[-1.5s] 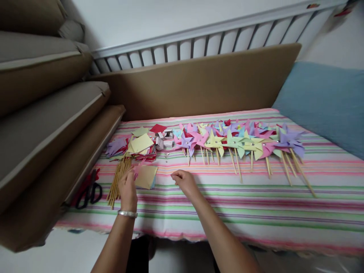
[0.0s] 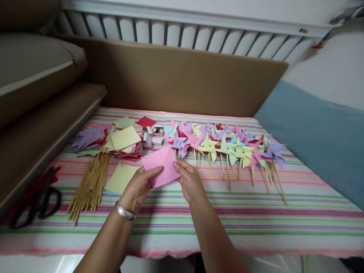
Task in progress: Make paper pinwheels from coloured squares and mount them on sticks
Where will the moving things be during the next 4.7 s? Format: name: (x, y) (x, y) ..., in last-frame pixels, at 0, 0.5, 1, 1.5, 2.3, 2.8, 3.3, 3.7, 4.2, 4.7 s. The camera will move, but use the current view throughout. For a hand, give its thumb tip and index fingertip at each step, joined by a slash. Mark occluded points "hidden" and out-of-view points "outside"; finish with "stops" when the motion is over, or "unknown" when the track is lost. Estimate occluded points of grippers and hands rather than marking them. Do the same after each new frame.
pink paper square for a pinwheel: (161, 167) (156, 162) (156, 163) (152, 160) (163, 164) (162, 165) (170, 177) (172, 172) (163, 168) (155, 167)
left hand: (163, 166)/(165, 160) (159, 162)/(157, 157) (154, 158)/(157, 162) (154, 162)/(153, 160) (165, 167)/(163, 167) (167, 170)/(165, 166) (170, 179)/(170, 172) (172, 174)/(171, 171) (163, 169)/(161, 169) (158, 167)/(156, 167)
right hand: (173, 163)/(171, 163) (170, 165)/(170, 164) (169, 171)/(163, 169) (160, 175)/(156, 173) (167, 169)/(168, 170) (166, 169)/(168, 170) (171, 177)/(173, 160) (173, 171)/(179, 154) (174, 166)/(178, 153) (168, 177)/(165, 178)

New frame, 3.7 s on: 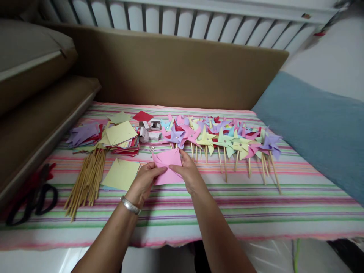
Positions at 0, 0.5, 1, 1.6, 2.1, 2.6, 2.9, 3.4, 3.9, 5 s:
pink paper square for a pinwheel: (168, 166) (159, 162) (151, 161) (154, 162) (155, 162) (154, 163) (160, 164) (162, 166) (165, 168) (175, 169)
left hand: (168, 167)/(167, 165) (159, 163)/(157, 163) (154, 161)/(152, 161) (157, 162)/(155, 162) (157, 162)/(155, 163) (157, 162)/(156, 163) (163, 166)/(162, 164) (167, 168)/(166, 166) (165, 172)/(164, 173) (172, 170)/(173, 170)
right hand: (169, 165)/(175, 148) (171, 160)/(174, 147) (164, 171)/(162, 172) (165, 173)/(163, 174) (167, 173)/(165, 174) (169, 173)/(165, 174) (166, 170)/(165, 171) (167, 169)/(168, 169) (170, 168)/(175, 149) (176, 165)/(176, 153)

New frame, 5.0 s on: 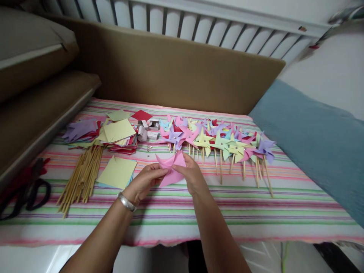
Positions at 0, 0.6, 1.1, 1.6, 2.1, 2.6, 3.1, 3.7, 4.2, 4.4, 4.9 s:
pink paper square for a pinwheel: (172, 168) (164, 172) outside hidden hidden hidden hidden hidden hidden hidden hidden
left hand: (169, 169)/(170, 169) (165, 170)/(162, 170) unknown

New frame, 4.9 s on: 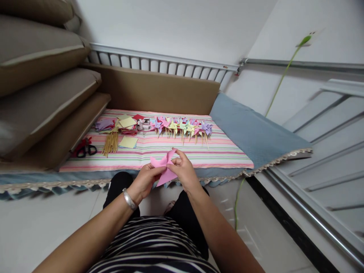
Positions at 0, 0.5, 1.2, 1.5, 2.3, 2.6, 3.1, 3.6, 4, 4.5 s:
pink paper square for a pinwheel: (166, 168) (153, 165) (154, 165) (155, 165) (155, 166) (158, 170) (159, 171) (157, 171) (156, 171) (144, 163)
left hand: (167, 167)/(168, 166) (154, 162)/(152, 163) (155, 164)/(154, 163) (156, 164)/(154, 163) (157, 166)/(157, 164) (161, 170)/(161, 170) (162, 172)/(161, 172) (161, 170)/(160, 171) (156, 170)/(156, 170) (144, 162)/(145, 163)
right hand: (166, 164)/(171, 149) (169, 177)/(164, 166) (169, 173)/(165, 170) (169, 173)/(164, 171) (166, 173)/(164, 173) (163, 171)/(163, 171) (165, 170)/(164, 171) (163, 169)/(163, 168) (159, 168)/(160, 167) (145, 163)/(146, 165)

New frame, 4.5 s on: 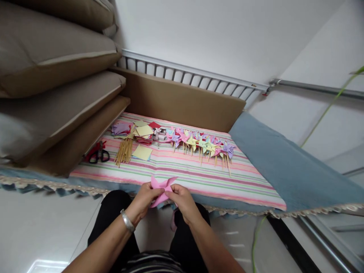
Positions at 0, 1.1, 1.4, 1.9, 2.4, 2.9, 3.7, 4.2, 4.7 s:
pink paper square for a pinwheel: (163, 190) (156, 147) (160, 143) (165, 144) stops
left hand: (165, 189)/(164, 189) (155, 143)/(152, 146) (161, 143)/(159, 144) (166, 144)/(163, 146) (165, 144)/(163, 146) (166, 143)/(166, 144) stops
right hand: (165, 190)/(166, 192) (161, 146)/(161, 148) (169, 146)/(170, 148) (175, 143)/(174, 144) (171, 144)/(170, 144) (166, 145)/(165, 145) stops

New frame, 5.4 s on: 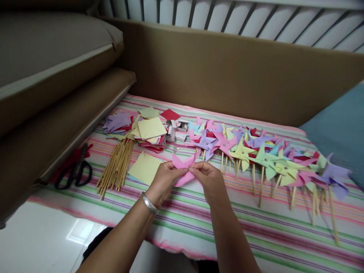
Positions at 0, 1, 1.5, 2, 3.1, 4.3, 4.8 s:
pink paper square for a pinwheel: (185, 169) (183, 216) (139, 214) (158, 180) (206, 182) (200, 177) (198, 174)
wooden stick: hidden hidden (128, 167) hidden (208, 171) (201, 171) (198, 169)
left hand: (191, 168)/(189, 167) (173, 208)/(179, 203) (133, 212)/(140, 206) (158, 180)/(159, 180) (201, 177)/(202, 177) (196, 171)/(195, 169) (194, 170)/(192, 170)

